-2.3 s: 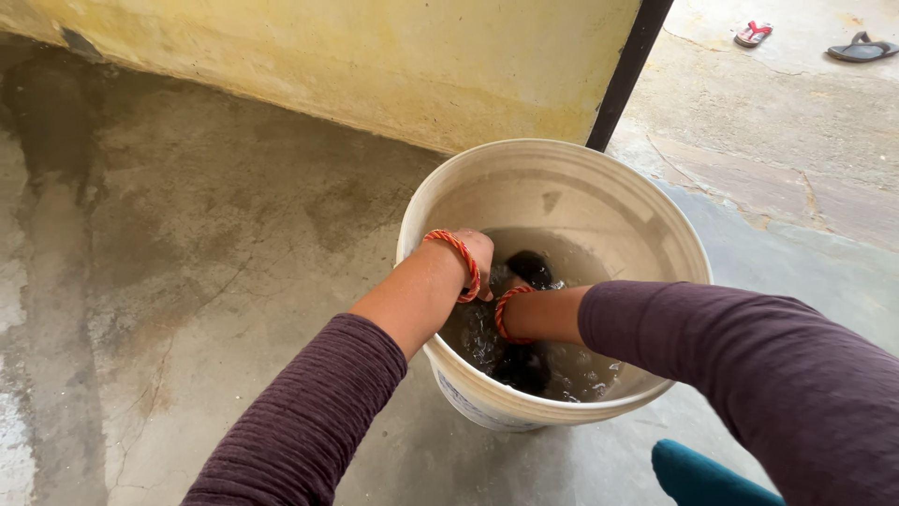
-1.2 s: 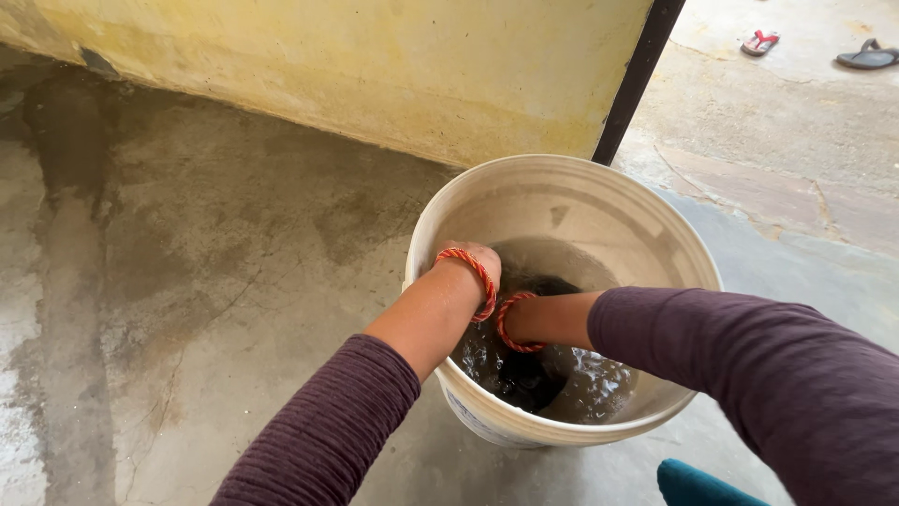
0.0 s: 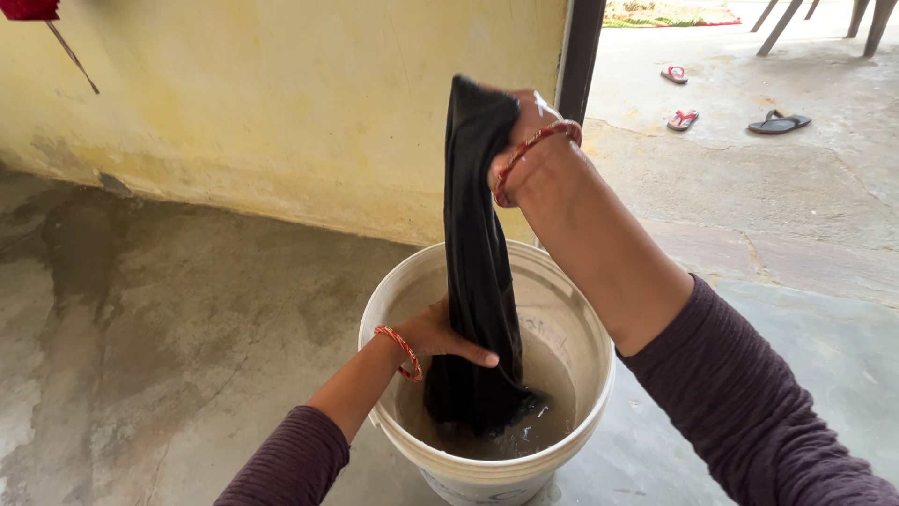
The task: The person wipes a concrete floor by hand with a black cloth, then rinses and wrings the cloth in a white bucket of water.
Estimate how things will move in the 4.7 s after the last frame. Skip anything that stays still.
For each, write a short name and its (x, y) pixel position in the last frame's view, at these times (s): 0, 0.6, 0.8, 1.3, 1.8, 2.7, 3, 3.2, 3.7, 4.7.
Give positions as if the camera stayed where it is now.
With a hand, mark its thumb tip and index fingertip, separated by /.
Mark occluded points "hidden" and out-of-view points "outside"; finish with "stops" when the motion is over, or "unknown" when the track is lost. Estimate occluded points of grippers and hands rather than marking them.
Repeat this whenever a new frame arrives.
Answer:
black cloth: (478, 274) (439, 329) (450, 305) (439, 261) (477, 269) (463, 266) (456, 271) (467, 262) (442, 287) (478, 296)
left hand: (489, 357)/(478, 287) (444, 288)/(421, 255) (444, 251)/(437, 225) (354, 220)/(354, 216) (390, 258)/(428, 308) (389, 274)/(456, 296) (389, 244)/(460, 253) (407, 234)/(455, 231) (388, 266)/(430, 258) (517, 350)/(521, 313)
right hand: (481, 94)/(476, 124) (513, 341)/(509, 296) (496, 379)/(474, 292) (504, 285)/(499, 283) (516, 256)/(497, 225) (509, 235)/(488, 218) (508, 247)/(512, 241) (506, 230)/(502, 229) (495, 277)/(455, 266) (455, 260)/(445, 262)

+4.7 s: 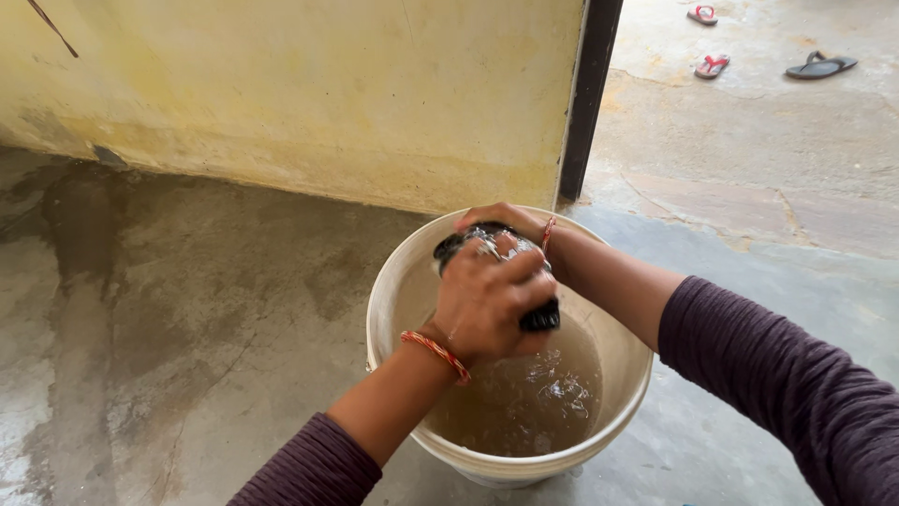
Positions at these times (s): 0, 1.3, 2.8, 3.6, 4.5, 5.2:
black cloth: (494, 267) (475, 236) (476, 260) (461, 247) (452, 180) (512, 251)
left hand: (541, 329)/(546, 288) (402, 219)/(436, 241) (555, 325)/(556, 314) (509, 326)/(508, 305) (380, 174)/(454, 196) (557, 267)/(526, 255)
right hand: (468, 226)/(456, 228) (497, 171)/(490, 175) (448, 234)/(453, 230) (433, 213)/(435, 215) (476, 110)/(465, 116) (442, 169)/(459, 196)

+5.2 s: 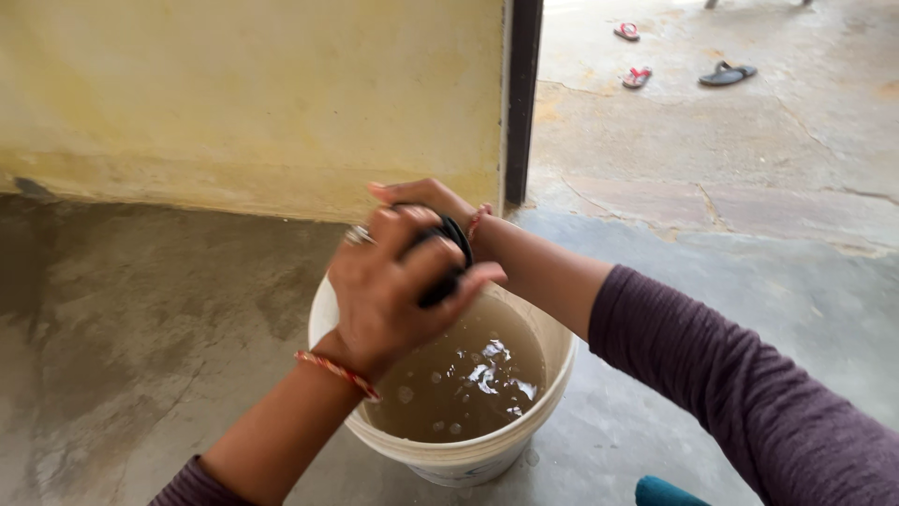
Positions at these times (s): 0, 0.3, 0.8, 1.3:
black cloth: (438, 253) (425, 237) (404, 259) (391, 285)
left hand: (475, 263)/(445, 253) (503, 296)/(508, 283) (484, 292)/(477, 280) (458, 302)/(452, 291)
right hand: (372, 183)/(391, 206) (350, 202)/(391, 211) (360, 231)/(376, 228) (354, 254)/(369, 250)

